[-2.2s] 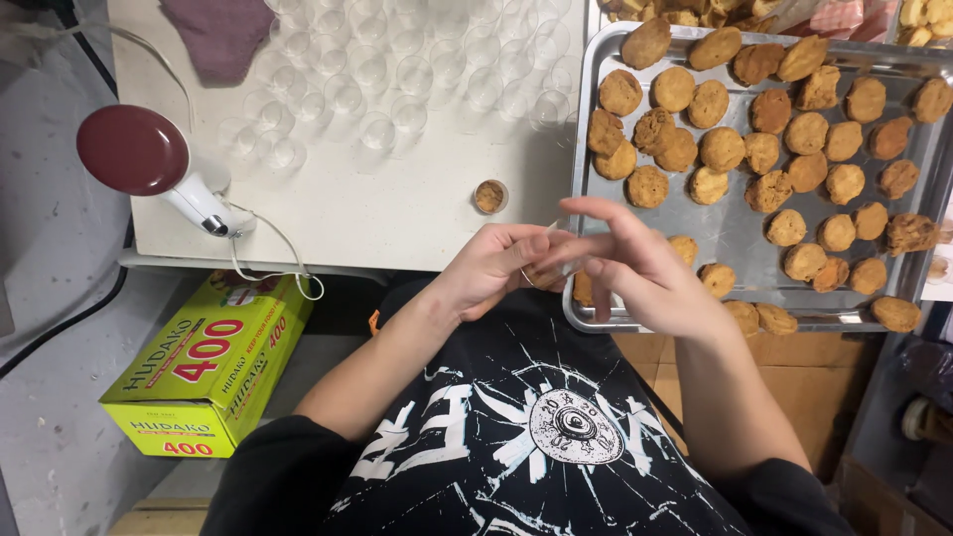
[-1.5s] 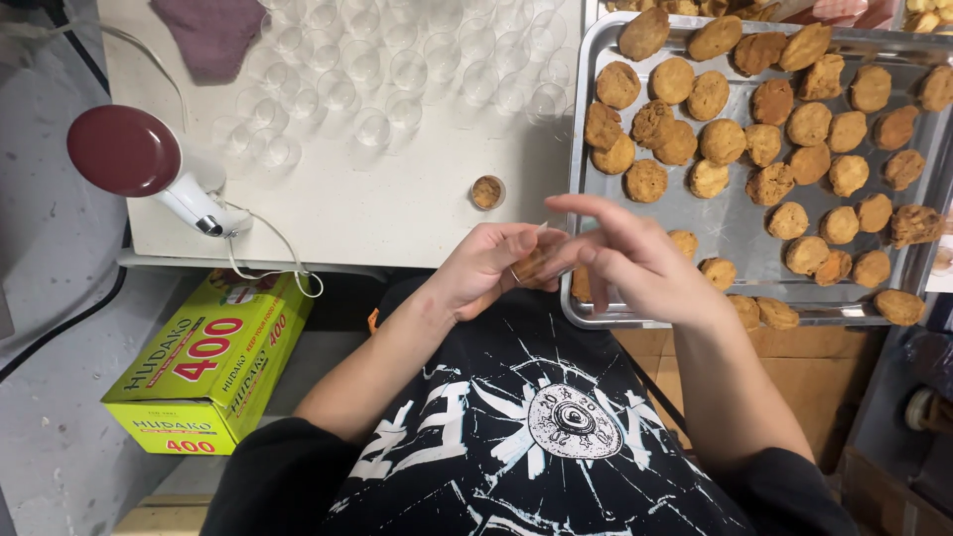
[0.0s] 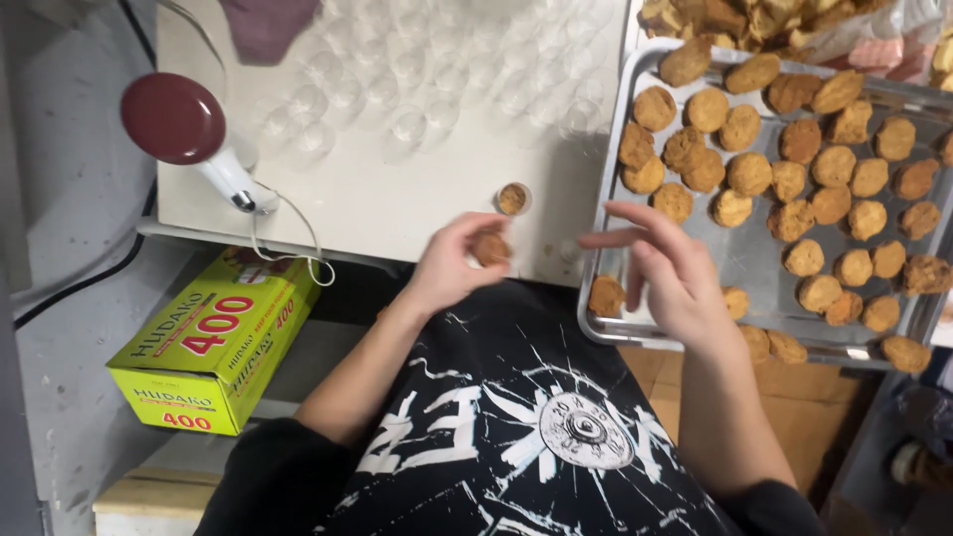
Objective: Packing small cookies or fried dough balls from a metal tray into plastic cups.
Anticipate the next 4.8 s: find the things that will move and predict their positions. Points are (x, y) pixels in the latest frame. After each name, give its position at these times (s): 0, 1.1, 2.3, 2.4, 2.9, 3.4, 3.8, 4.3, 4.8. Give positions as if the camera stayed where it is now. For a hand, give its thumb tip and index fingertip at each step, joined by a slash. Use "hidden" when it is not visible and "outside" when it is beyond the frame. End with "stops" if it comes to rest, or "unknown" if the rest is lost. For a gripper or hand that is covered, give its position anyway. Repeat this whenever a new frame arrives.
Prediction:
clear plastic cup: (488, 247) (435, 189) stops
round brown cookie: (490, 249) (435, 189) stops
clear plastic cup: (405, 132) (381, 141) (564, 244) (569, 245) (577, 245) (578, 251) (579, 256) (571, 261) (586, 265)
round brown cookie: (606, 296) (595, 305) (578, 248) (578, 241) (576, 247) (574, 249) (576, 254) (578, 261) (580, 267)
left hand: (510, 273)/(508, 222) (401, 152)/(364, 128) (566, 273)/(563, 223) (567, 272)/(563, 222) (574, 273)/(570, 223) (569, 275)/(571, 226) (571, 282)/(571, 231) (566, 288)/(574, 241) (576, 298)/(593, 248)
right hand: (639, 245)/(610, 207) (591, 312)/(599, 291) (583, 268)/(576, 237) (593, 272)/(592, 239) (585, 293)/(574, 270) (582, 292)/(570, 264) (571, 294)/(570, 265) (562, 307)/(553, 271) (590, 316)/(589, 295)

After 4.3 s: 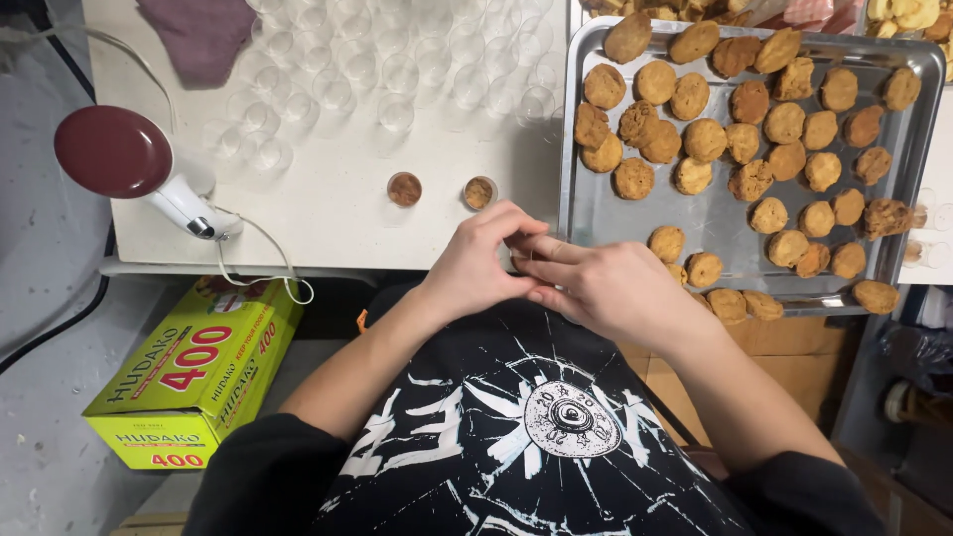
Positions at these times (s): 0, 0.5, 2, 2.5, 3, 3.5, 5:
clear plastic cup: (524, 253) (534, 257) (601, 288) (605, 292) (627, 286) (622, 282) (654, 293)
round brown cookie: (538, 252) (540, 259) (600, 286) (602, 290) (619, 286) (620, 285) (646, 294)
left hand: (537, 280)/(540, 231) (546, 288)/(557, 237) (604, 297)/(606, 252) (608, 310)/(613, 262) (633, 295)/(637, 249) (636, 296)/(633, 248) (655, 302)/(659, 266)
right hand: (531, 299)/(521, 264) (557, 306)/(556, 285) (619, 342)/(616, 295) (626, 338)/(623, 298) (635, 325)/(622, 283) (631, 340)/(622, 284) (656, 345)/(655, 306)

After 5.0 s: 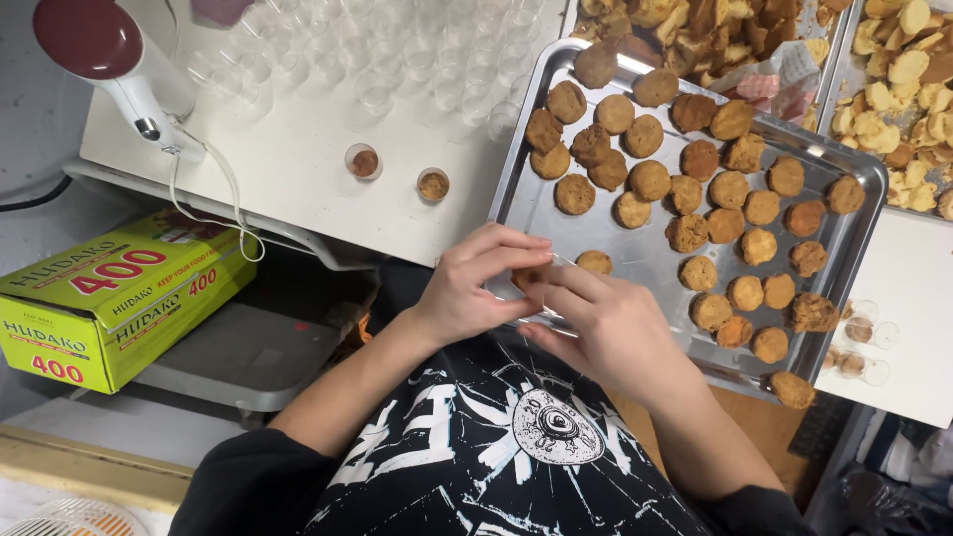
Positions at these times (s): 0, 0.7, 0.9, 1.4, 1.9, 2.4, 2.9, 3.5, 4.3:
clear plastic cup: (536, 281) (533, 275) (534, 275) (523, 275) (535, 280) (441, 234) (397, 211) stops
round brown cookie: (526, 278) (524, 271) (525, 272) (517, 271) (527, 276) (450, 230) (397, 211) stops
clear plastic cup: (374, 100) (374, 100) (374, 100) (374, 100) (374, 100) (374, 100) (374, 100) (371, 105) (484, 240)
round brown cookie: hidden hidden hidden hidden hidden (584, 308) (590, 311) (618, 308) (507, 257)
left hand: (542, 297)/(544, 255) (545, 300)/(544, 251) (541, 296)/(542, 249) (544, 297)/(542, 251) (543, 305)/(544, 257) (453, 254)/(439, 206) (425, 248)/(397, 205) (403, 132)/(374, 104) (511, 285)/(495, 232)
right hand: (529, 334)/(533, 293) (525, 335)/(533, 290) (526, 335)/(529, 282) (533, 330)/(536, 283) (540, 330)/(532, 282) (607, 308)/(615, 283) (581, 322)/(607, 302) (611, 316)/(622, 289) (507, 267)/(517, 246)

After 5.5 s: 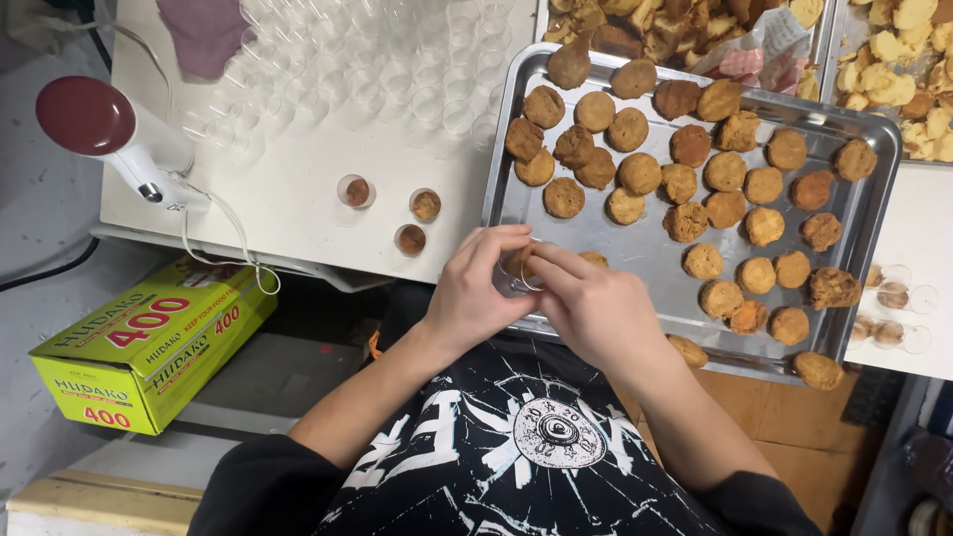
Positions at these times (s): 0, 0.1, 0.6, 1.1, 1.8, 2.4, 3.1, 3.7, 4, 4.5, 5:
clear plastic cup: (523, 266) (523, 266) (519, 280) (533, 284) (536, 286) (530, 288) (520, 293) (512, 294) (511, 296) (497, 296) (467, 285)
round brown cookie: (517, 265) (514, 265) (519, 271) (525, 277) (526, 279) (521, 284) (510, 288) (502, 290) (503, 293) (486, 292) (455, 284)
left hand: (541, 289)/(519, 240) (539, 290)/(521, 242) (545, 295)/(521, 250) (536, 299)/(528, 254) (548, 298)/(533, 252) (549, 302)/(533, 253) (544, 303)/(531, 253) (542, 305)/(533, 251) (544, 304)/(535, 252) (543, 298)/(530, 248) (528, 291)/(512, 242)
right hand: (546, 293)/(532, 265) (543, 295)/(527, 267) (543, 311)/(527, 275) (557, 317)/(535, 285) (572, 304)/(550, 264) (562, 315)/(536, 275) (569, 317)/(549, 274) (574, 306)/(539, 271) (576, 307)/(544, 265) (565, 304)/(542, 273) (545, 294)/(523, 270)

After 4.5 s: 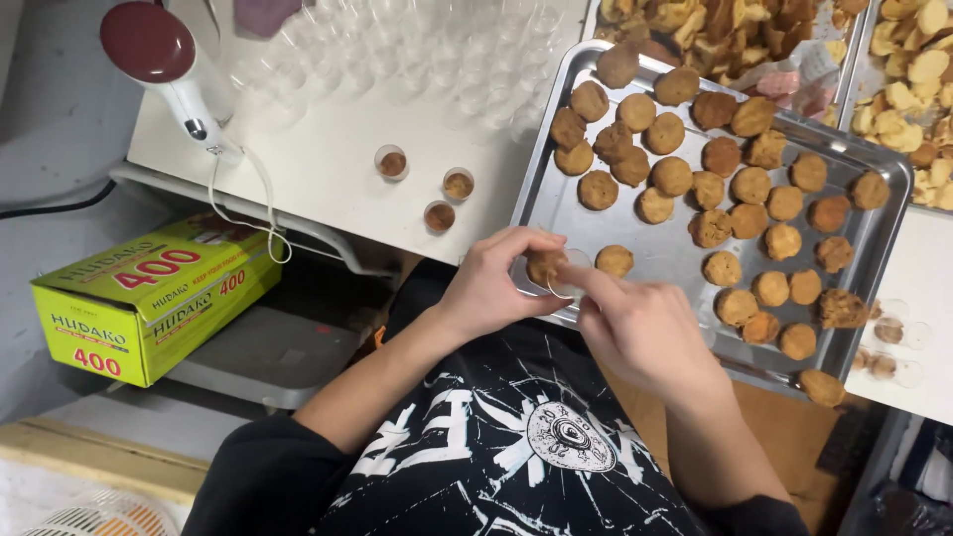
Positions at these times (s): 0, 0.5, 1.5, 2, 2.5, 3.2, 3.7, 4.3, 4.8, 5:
clear plastic cup: (554, 272) (524, 254) (328, 144) (368, 105) stops
round brown cookie: (543, 268) (514, 251) (335, 142) (368, 105) stops
clear plastic cup: (286, 109) (286, 109) (286, 109) (259, 99) (367, 170) (491, 199) (485, 201) (479, 197) stops
round brown cookie: (614, 262) (614, 262) (614, 262) (612, 246) (604, 244) (525, 214) (496, 208) (484, 199) (489, 201) hidden
left hand: (564, 298)/(558, 247) (551, 289)/(541, 239) (395, 214)/(381, 180) (299, 106)/(236, 93) (411, 205)/(380, 164) (509, 250)/(506, 194) (500, 251)/(506, 197) stops
right hand: (587, 305)/(568, 273) (569, 292)/(551, 266) (602, 282)/(596, 260) (618, 272)/(616, 253) (590, 270)/(623, 227) (534, 235)/(545, 220) (505, 241)/(512, 210) (507, 265)/(492, 230) (489, 263)/(484, 224) (489, 259)/(486, 226)

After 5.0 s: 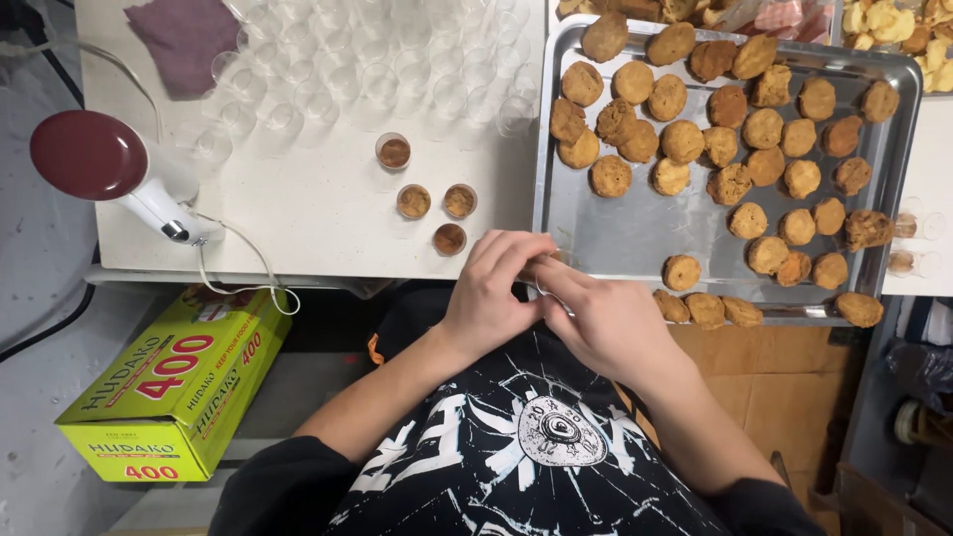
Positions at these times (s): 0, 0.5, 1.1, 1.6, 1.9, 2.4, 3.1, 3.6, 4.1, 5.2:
left hand: (547, 290)/(547, 243) (545, 292)/(547, 244) (543, 289)/(547, 246) (544, 292)/(542, 251) (551, 294)/(537, 242) (543, 303)/(544, 251) (542, 308)/(551, 257) (547, 310)/(551, 257) (549, 309)/(552, 254) (556, 309)/(563, 252)
right hand: (546, 303)/(534, 270) (547, 296)/(544, 271) (544, 307)/(538, 269) (547, 325)/(537, 287) (554, 317)/(554, 291) (562, 317)/(525, 275) (585, 319)/(547, 275) (588, 301)/(566, 268) (587, 301)/(562, 286) (566, 311)/(542, 287)

